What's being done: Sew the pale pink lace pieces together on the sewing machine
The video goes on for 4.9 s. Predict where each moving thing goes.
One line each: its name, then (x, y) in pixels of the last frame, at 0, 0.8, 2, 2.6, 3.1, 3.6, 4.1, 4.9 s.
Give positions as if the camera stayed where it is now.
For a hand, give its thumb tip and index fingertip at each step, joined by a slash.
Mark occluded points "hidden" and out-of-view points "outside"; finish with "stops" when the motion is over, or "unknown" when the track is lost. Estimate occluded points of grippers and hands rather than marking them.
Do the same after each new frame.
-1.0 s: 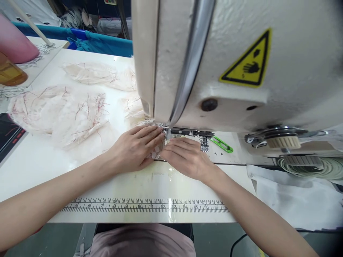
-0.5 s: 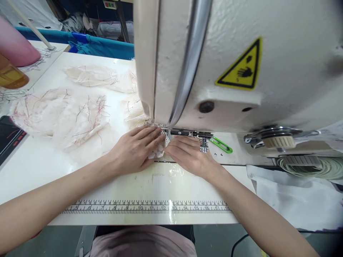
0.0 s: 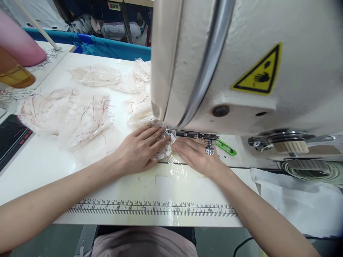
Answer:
pale pink lace piece: (155, 136) (152, 129) (151, 126) (151, 124) (151, 122) stops
left hand: (160, 154)/(169, 138) (158, 147)/(162, 142) (160, 148)/(168, 139) (161, 145)/(167, 137) (161, 145)/(165, 135) stops
right hand: (178, 145)/(176, 147) (171, 154)/(166, 150) (175, 149)/(170, 140) (174, 146)/(171, 136) (173, 146)/(171, 138) stops

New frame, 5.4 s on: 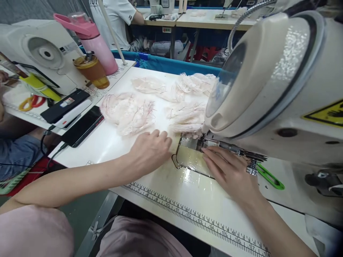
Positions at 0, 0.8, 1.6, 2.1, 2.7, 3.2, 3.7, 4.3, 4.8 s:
pale pink lace piece: hidden hidden hidden (104, 101) (160, 204) (192, 178) (192, 172) stops
pale pink lace piece: (138, 127) (155, 163) (137, 122) (134, 114) stops
left hand: (169, 147)/(162, 149) (153, 162)/(157, 154) (149, 140)/(147, 138) (88, 72)/(99, 86) (180, 154)/(170, 157) (200, 169)/(207, 157) (196, 164)/(204, 150) stops
right hand: (210, 161)/(201, 153) (193, 182)/(176, 178) (190, 179)/(181, 178) (193, 177)/(186, 176) (213, 161)/(202, 154) (223, 161)/(207, 153) (213, 158)/(201, 146) (214, 157)/(204, 148) (215, 159)/(203, 150)

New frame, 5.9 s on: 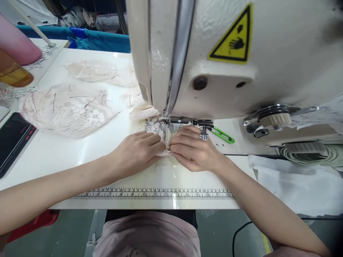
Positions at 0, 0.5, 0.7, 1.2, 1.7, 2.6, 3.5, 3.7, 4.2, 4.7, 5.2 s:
pale pink lace piece: (155, 136) (155, 135) (155, 135) (154, 134) (154, 132) (153, 131) (148, 126) (149, 126) (150, 126) (151, 127) (152, 123)
left hand: (163, 152)/(161, 152) (164, 155)/(160, 152) (165, 157)/(159, 154) (159, 149)/(156, 153) (160, 152)/(164, 146) (161, 149)/(168, 143) (152, 140)/(158, 138) (151, 140)/(158, 137) (157, 144)/(165, 131) (157, 143)/(167, 132) (160, 141)/(167, 129)
right hand: (173, 151)/(171, 152) (175, 150)/(170, 147) (172, 150)/(169, 145) (169, 150)/(167, 143) (172, 149)/(165, 147) (174, 141)/(168, 142) (168, 142)/(160, 142) (170, 140)/(162, 140) (175, 138)/(166, 137) (175, 136)/(169, 134) (175, 133)/(169, 130)

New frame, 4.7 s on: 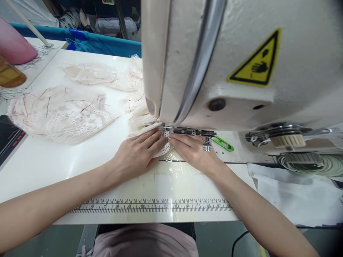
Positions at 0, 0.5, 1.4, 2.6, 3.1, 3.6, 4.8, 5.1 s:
right hand: (176, 144)/(169, 142) (175, 140)/(169, 137) (175, 143)/(170, 140) (172, 146)/(163, 148) (171, 146)/(164, 148) (176, 145)/(165, 146) (179, 143)/(169, 135) (181, 141)/(170, 140)

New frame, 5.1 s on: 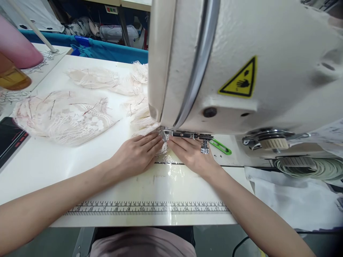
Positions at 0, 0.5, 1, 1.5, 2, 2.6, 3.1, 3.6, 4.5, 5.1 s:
pale pink lace piece: (150, 132) (148, 129) (147, 128) (145, 127) (145, 127) (145, 127) (146, 128) (146, 129) (149, 128) (145, 126)
right hand: (180, 144)/(169, 142) (174, 149)/(164, 146) (174, 148)/(163, 148) (174, 150)/(163, 150) (175, 149)/(163, 149) (177, 147)/(164, 146) (178, 147)/(167, 145) (179, 144)/(170, 143) (178, 144)/(169, 139) (176, 145)/(165, 139)

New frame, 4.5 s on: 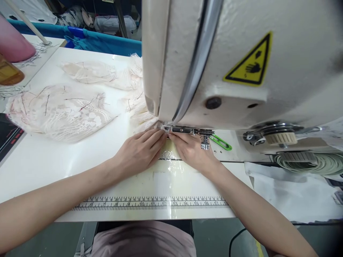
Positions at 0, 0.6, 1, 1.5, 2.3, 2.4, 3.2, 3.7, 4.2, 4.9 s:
pale pink lace piece: (65, 113) (65, 113) (65, 113) (65, 113) (65, 113) (64, 108) (150, 173) (153, 154) (153, 152) (152, 151)
left hand: (161, 147)/(168, 136) (160, 147)/(166, 134) (160, 146)/(165, 132) (160, 146)/(164, 130) (115, 123)/(117, 113) (96, 121)/(98, 118) (159, 174)/(164, 164) (156, 153)/(168, 138) (159, 148)/(167, 136) (158, 148)/(167, 135)
right hand: (178, 140)/(168, 135) (175, 141)/(165, 135) (176, 141)/(165, 135) (177, 141)/(168, 136) (180, 141)/(170, 136) (179, 141)/(170, 137) (173, 156)/(169, 161) (180, 143)/(171, 144) (177, 144)/(167, 141) (177, 143)/(167, 140)

